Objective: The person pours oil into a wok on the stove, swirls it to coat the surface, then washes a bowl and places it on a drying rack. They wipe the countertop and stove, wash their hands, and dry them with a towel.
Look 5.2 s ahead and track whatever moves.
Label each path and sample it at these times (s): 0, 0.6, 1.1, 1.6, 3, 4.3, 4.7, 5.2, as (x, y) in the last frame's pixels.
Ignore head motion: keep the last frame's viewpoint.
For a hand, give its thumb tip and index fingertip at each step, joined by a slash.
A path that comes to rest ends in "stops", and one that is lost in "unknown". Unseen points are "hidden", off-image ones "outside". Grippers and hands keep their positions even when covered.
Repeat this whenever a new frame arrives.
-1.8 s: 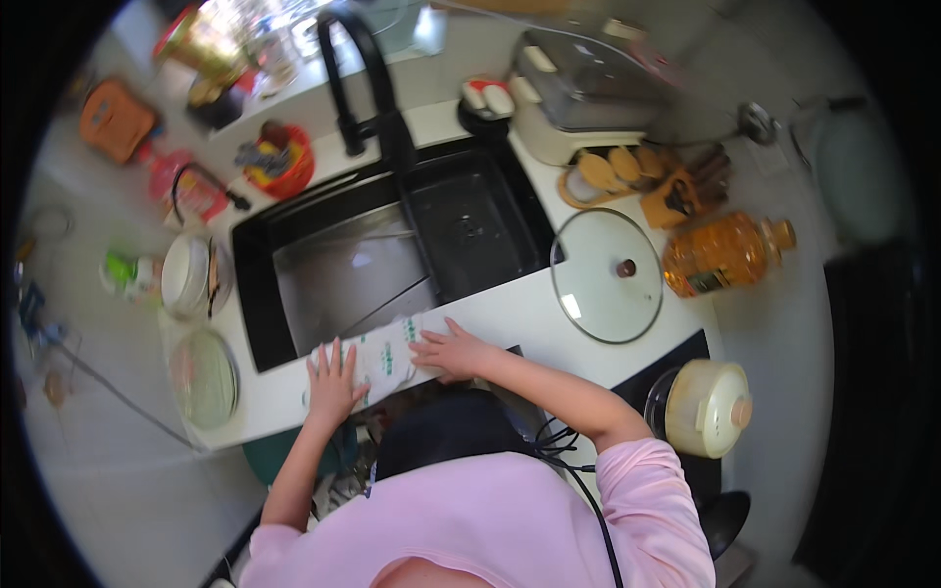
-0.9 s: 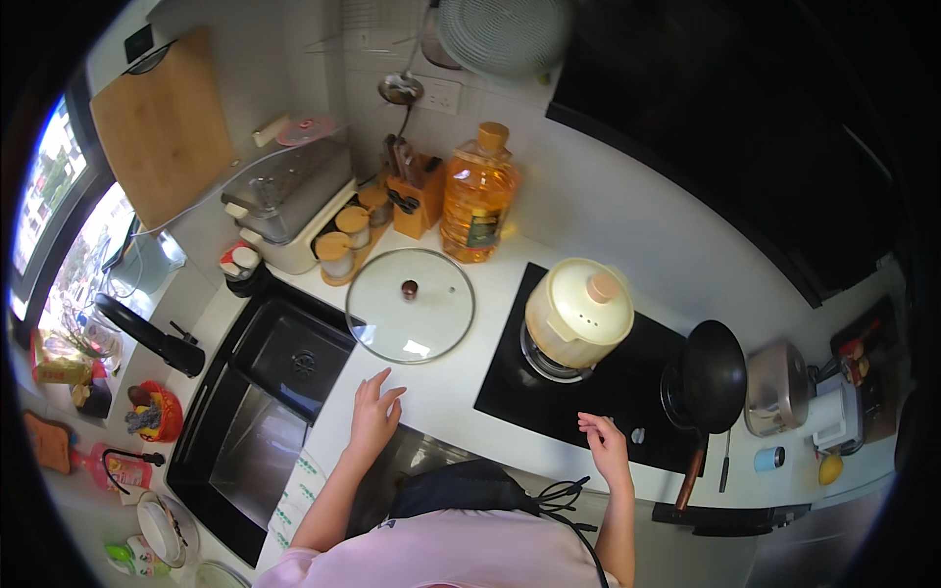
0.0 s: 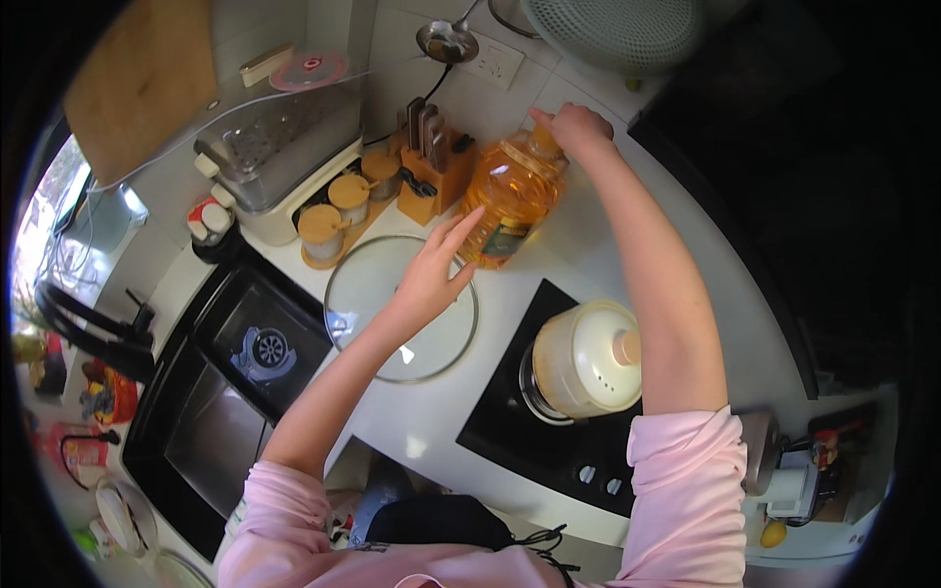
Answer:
large cooking oil bottle: (512, 196) (515, 194) (518, 195) (511, 201) (551, 399) (707, 569) (709, 536) (707, 523)
yellow bottle cap: (548, 137) (550, 133) (588, 179) (451, 400) hidden (460, 397) stops
left hand: (475, 263)/(482, 212) (511, 191)/(506, 159) (506, 174)/(513, 146) (585, 178)/(569, 171) (783, 381)/(745, 378) outside (737, 557)/(735, 548) (739, 527)/(735, 520)
right hand: (537, 116)/(564, 121) (536, 134)/(556, 115) (576, 208)/(588, 157) (437, 419)/(457, 380) (462, 454)/(558, 409) unknown

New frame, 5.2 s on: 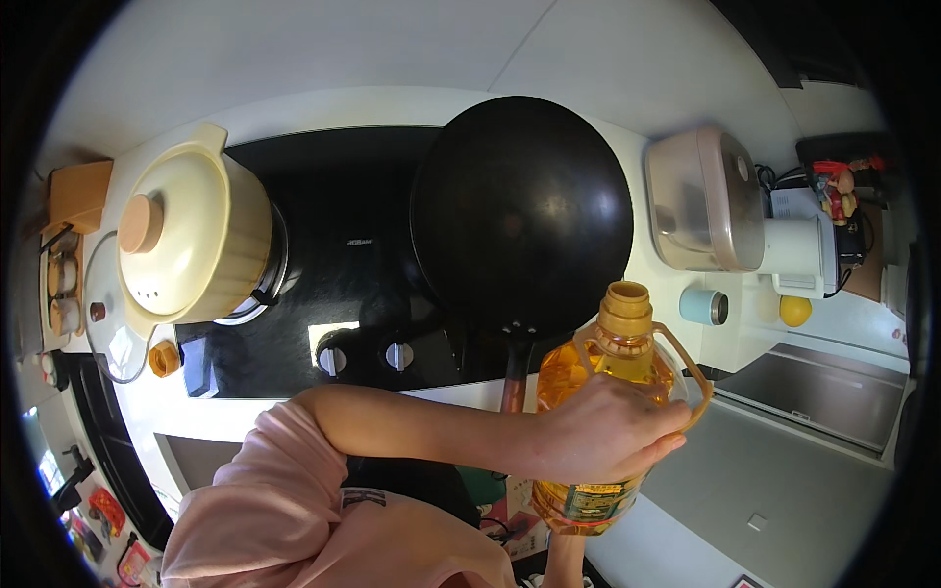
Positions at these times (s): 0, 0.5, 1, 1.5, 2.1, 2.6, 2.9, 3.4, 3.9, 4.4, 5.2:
large cooking oil bottle: (600, 419) (601, 412) (615, 415) (585, 575) hidden hidden hidden hidden (62, 184) (70, 180) (71, 182)
yellow bottle cap: (165, 357) (165, 357) (165, 357) (165, 357) (165, 357) (165, 357) (164, 360) (90, 353) hidden hidden hidden
left hand: (675, 444)/(660, 426) (671, 427)/(661, 410) (693, 483)/(687, 466) outside unknown

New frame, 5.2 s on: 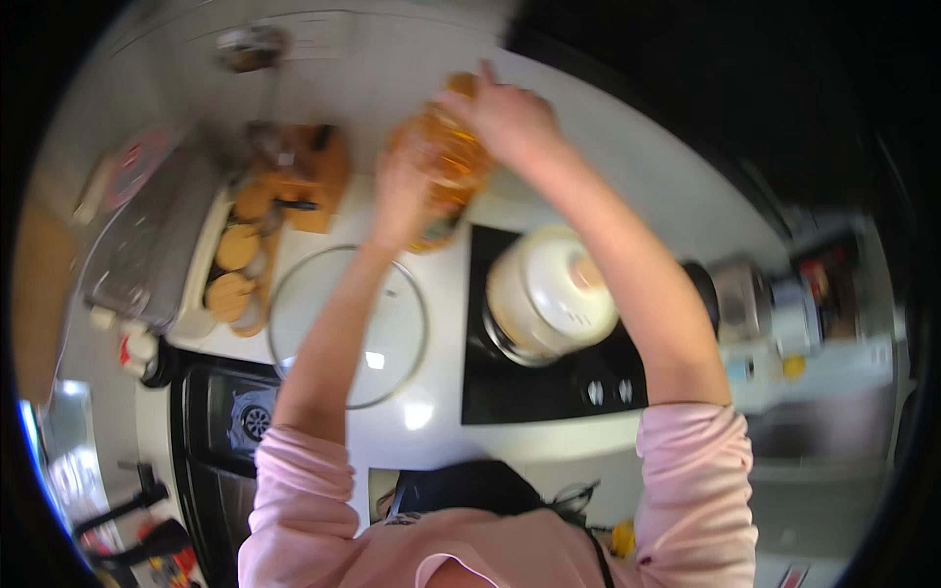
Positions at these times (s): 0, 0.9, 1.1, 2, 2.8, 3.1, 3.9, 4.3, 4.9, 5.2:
large cooking oil bottle: (441, 173) (485, 192) stops
yellow bottle cap: (463, 90) (482, 102) stops
black wok with wooden handle: (700, 298) (683, 318) (691, 324) (707, 315) (710, 311) (716, 300) (707, 301) (709, 314) (716, 347) (712, 364)
left hand: (446, 201)/(439, 161) (697, 422)/(691, 424) (715, 421)/(710, 418) (716, 441)/(703, 431) (761, 422)/(757, 413) (736, 442)/(736, 428) (692, 452)/(692, 426) (701, 458)/(697, 434) (738, 457)/(726, 451) (763, 452)/(748, 453)
right hand: (450, 106)/(481, 87) (696, 418)/(689, 412) (706, 424)/(702, 417) (697, 446)/(696, 426) (756, 434)/(750, 416) (722, 447)/(728, 424) (676, 457)/(687, 418) (685, 469)/(687, 428) (742, 468)/(728, 461) (762, 463)/(747, 463)

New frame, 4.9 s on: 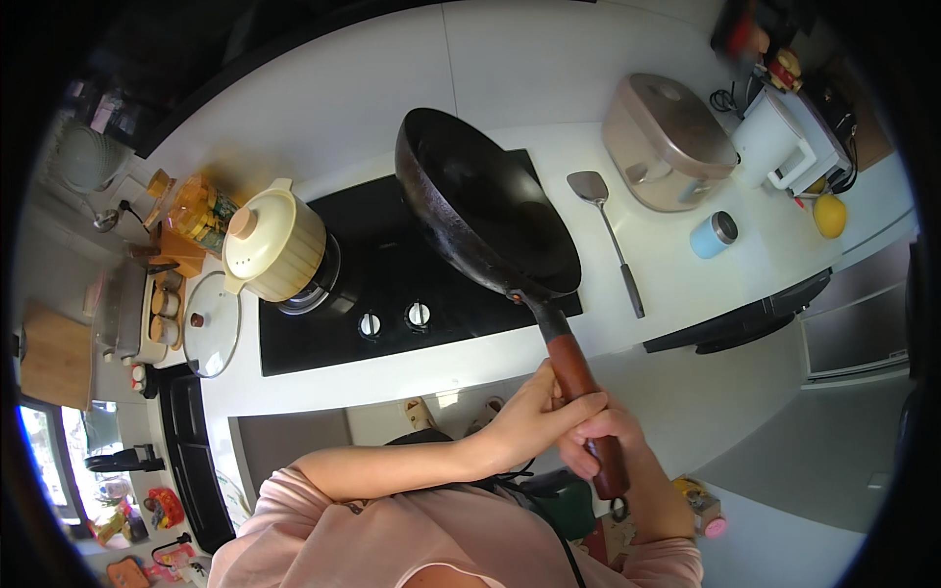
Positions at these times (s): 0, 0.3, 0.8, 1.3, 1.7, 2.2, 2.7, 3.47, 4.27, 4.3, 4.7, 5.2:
black wok with wooden handle: (487, 204) (477, 229) (459, 252) (463, 244) (484, 231) (522, 188) (567, 159) (573, 136) (517, 122) (515, 124) (488, 124) (475, 152)
left hand: (597, 400)/(583, 386) (630, 387)/(624, 388) (612, 377)/(634, 397) (601, 412)/(653, 382) (596, 455)/(648, 432) (614, 464)/(656, 410) (623, 447)/(648, 410) (586, 411)/(604, 377) (490, 365)/(500, 347) (486, 364)/(496, 347) (451, 353)/(464, 337) (416, 360)/(419, 341)
right hand: (584, 426)/(557, 409) (624, 419)/(595, 416) (609, 428)/(589, 407) (561, 448)/(572, 405) (566, 484)/(589, 406) (585, 472)/(603, 416) (598, 451)/(615, 401) (552, 412)/(576, 367) (444, 386)/(466, 334) (440, 383)/(461, 330) (413, 376)/(431, 324) (505, 397)/(516, 378)

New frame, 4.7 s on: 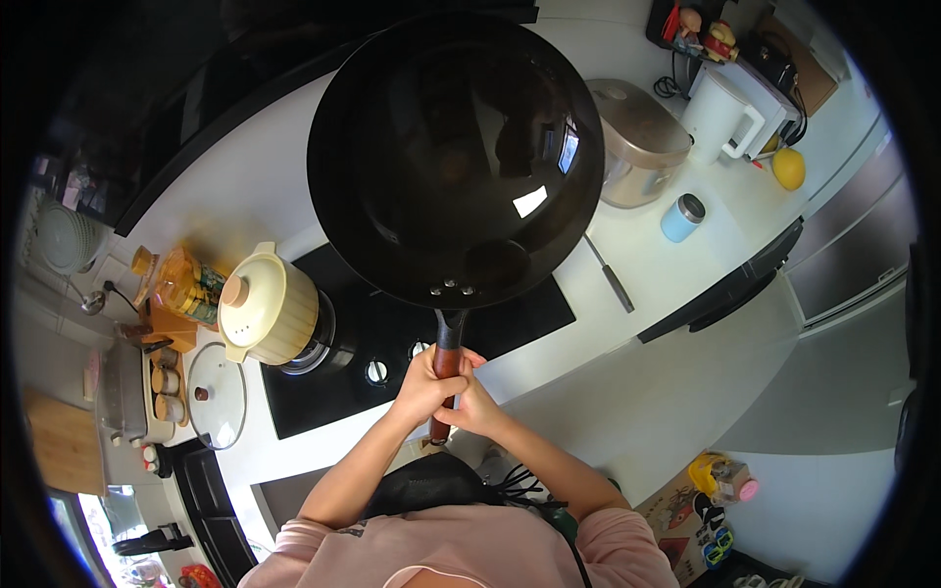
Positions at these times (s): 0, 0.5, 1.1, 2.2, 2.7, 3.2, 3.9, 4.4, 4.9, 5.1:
black wok with wooden handle: (456, 160) (448, 189) (428, 226) (402, 276) (396, 300) (394, 329) (411, 361) (437, 375) (457, 375) (469, 369)
left hand: (463, 382)/(472, 365) (430, 396)/(429, 377) (373, 421)/(373, 401) (306, 441)/(303, 425) (282, 454)/(279, 438) (277, 468)/(275, 454) (281, 483)/(286, 478) (303, 498)/(314, 495) (319, 509)/(330, 506) (325, 505)/(339, 500)
right hand: (430, 411)/(437, 359) (520, 413)/(527, 393) (552, 428)/(556, 416) (556, 431)/(558, 422) (558, 436)/(561, 428) (560, 444)/(562, 436) (558, 446)/(560, 441) (562, 449)/(563, 446) (565, 456)/(565, 450) (568, 458)/(568, 451)

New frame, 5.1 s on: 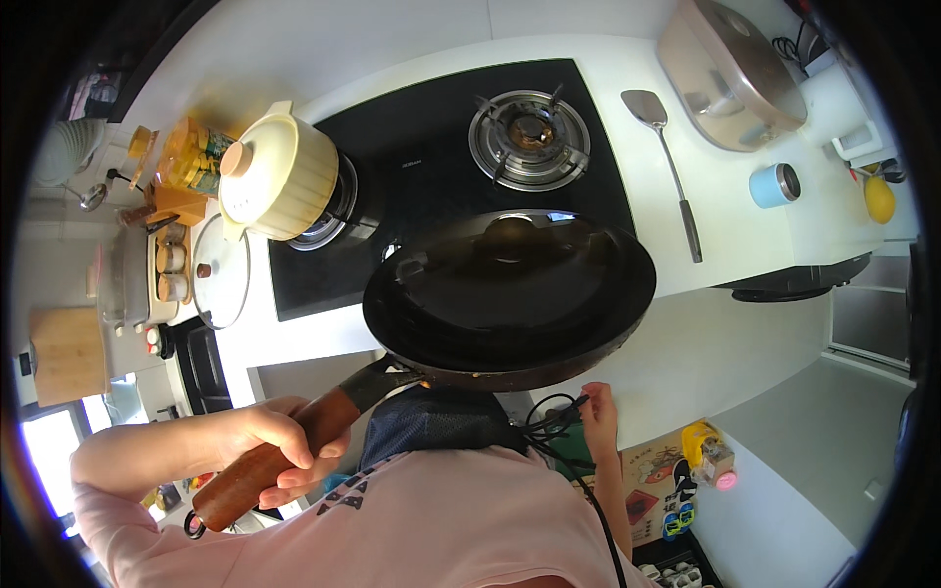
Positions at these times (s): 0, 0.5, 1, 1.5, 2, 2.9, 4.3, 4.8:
black wok with wooden handle: (509, 298) (515, 283) (499, 247) (501, 207) (526, 148) (634, 63) (724, 103) (566, 133)
left hand: (297, 460)/(315, 453) (314, 452)/(334, 448) (332, 429)/(348, 424) (343, 420)/(364, 408) (377, 408)/(402, 389) (497, 382)/(505, 353) (552, 375)/(561, 346) (451, 347)/(450, 320)
right hand: (584, 398)/(586, 390) (592, 402)/(592, 397) (600, 405)/(602, 404) (613, 413)/(614, 412) (623, 423)/(621, 422) (639, 438)/(636, 438) (625, 438)/(628, 439) (599, 412)/(600, 413)

